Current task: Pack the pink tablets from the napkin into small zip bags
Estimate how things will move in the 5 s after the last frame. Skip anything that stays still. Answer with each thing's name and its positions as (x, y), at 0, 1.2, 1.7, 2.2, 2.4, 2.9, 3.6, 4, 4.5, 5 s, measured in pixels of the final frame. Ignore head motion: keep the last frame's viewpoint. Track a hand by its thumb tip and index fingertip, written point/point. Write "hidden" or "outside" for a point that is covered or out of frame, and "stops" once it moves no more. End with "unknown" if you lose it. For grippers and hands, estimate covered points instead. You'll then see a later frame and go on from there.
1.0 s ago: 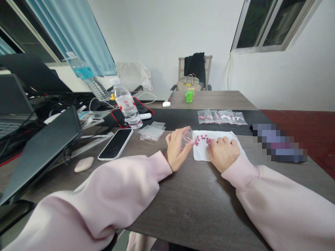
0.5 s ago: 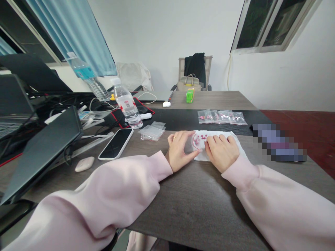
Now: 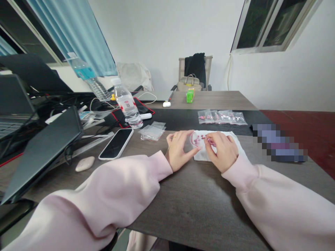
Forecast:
small clear zip bag: (192, 141) (191, 141) (190, 141) (192, 141) (190, 140) (190, 140) (193, 142) (191, 143) (189, 152) (190, 152)
left hand: (200, 148)/(195, 133) (200, 148)/(195, 132) (200, 147)/(195, 132) (201, 149)/(195, 133) (199, 147)/(193, 130) (200, 148)/(193, 129) (203, 153)/(195, 130) (203, 155)/(194, 132) (194, 138)/(192, 133) (194, 137)/(192, 142)
right hand: (205, 141)/(204, 141) (202, 141)/(205, 139) (209, 142)/(210, 143) (204, 141)/(202, 139) (207, 141)/(210, 137) (209, 140)/(211, 143) (203, 144)/(198, 143) (201, 149)/(201, 154) (201, 146)/(201, 141) (202, 145)/(202, 138)

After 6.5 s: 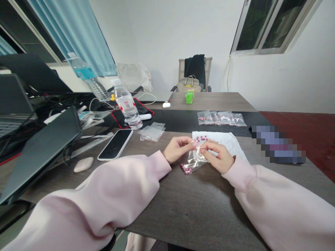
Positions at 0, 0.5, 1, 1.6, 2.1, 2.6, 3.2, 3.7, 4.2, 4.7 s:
small clear zip bag: (192, 159) (191, 159) (191, 161) (191, 161) (191, 163) (190, 160) (201, 110) (199, 119) stops
small clear zip bag: hidden hidden hidden hidden hidden hidden hidden hidden (159, 134) (166, 135)
left hand: (200, 146)/(196, 149) (199, 146)/(196, 149) (200, 149)/(196, 151) (198, 145)/(195, 150) (198, 145)/(195, 154) (198, 143)/(196, 150) (196, 106)/(199, 106) (185, 125)/(193, 122) (157, 140)/(155, 138) (163, 137)/(161, 141)
right hand: (200, 150)/(203, 157) (199, 150)/(202, 157) (200, 152)/(200, 158) (199, 151)/(197, 156) (197, 152)/(202, 160) (196, 150)/(199, 156) (206, 105)/(200, 106) (212, 124)/(200, 119) (204, 149)/(194, 143) (201, 156)/(191, 154)

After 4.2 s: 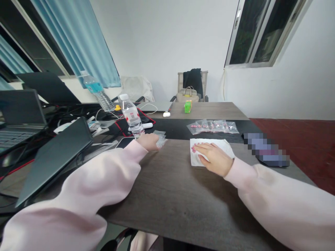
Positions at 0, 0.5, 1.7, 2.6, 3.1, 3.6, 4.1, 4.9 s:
small clear zip bag: (161, 141) (167, 142) (193, 162) (188, 154) (190, 155) stops
left hand: (158, 147)/(157, 144) (165, 144)/(162, 147) (198, 168)/(194, 146) (194, 160)/(192, 144) (197, 163)/(193, 144) stops
right hand: (201, 155)/(192, 149) (198, 160)/(190, 159) (195, 159)/(195, 164) (211, 149)/(215, 151) (211, 152)/(214, 153) (211, 151)/(214, 151) (204, 156)/(200, 157) (216, 149)/(210, 144)

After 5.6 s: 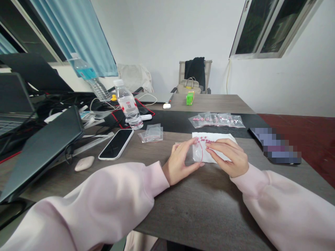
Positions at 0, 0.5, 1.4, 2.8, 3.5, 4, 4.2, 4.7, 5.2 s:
right hand: (210, 150)/(205, 148) (210, 145)/(210, 141) (212, 146)/(214, 147) (213, 146)/(210, 145) (209, 147)/(207, 144) (209, 147)/(207, 148) (206, 154)/(202, 153) (210, 147)/(208, 145) (210, 148)/(209, 148)

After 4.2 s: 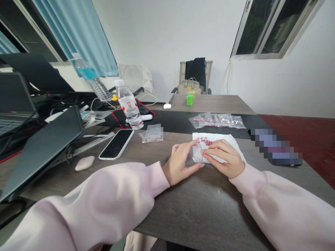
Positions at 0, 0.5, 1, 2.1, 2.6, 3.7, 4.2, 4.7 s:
left hand: (203, 166)/(200, 142) (203, 165)/(199, 141) (203, 165)/(199, 141) (203, 166)/(200, 141) (203, 166)/(200, 140) (203, 167)/(196, 140) (203, 163)/(195, 138) (197, 162)/(194, 139)
right hand: (206, 154)/(202, 154) (210, 147)/(209, 146) (210, 148)/(209, 149) (214, 144)/(209, 138) (216, 143)/(212, 139) (198, 166)/(197, 164) (202, 156)/(201, 159) (212, 146)/(208, 142)

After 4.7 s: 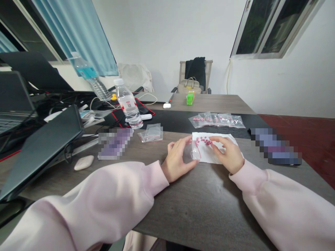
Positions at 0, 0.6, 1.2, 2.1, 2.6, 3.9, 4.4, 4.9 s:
small clear zip bag: (192, 151) (194, 152) (197, 155) (189, 161) (190, 163) (191, 174) stops
left hand: (197, 161)/(194, 138) (197, 162)/(195, 138) (205, 170)/(199, 139) (194, 143)/(190, 151) (195, 144)/(192, 152) (201, 158)/(198, 163) (200, 157)/(199, 163) (199, 155)/(198, 162)
right hand: (212, 145)/(208, 141) (214, 145)/(211, 144) (206, 156)/(201, 155) (203, 154)/(202, 148) (202, 157)/(208, 166) (199, 163)/(202, 169) (198, 161)/(207, 169) (197, 162)/(209, 171)

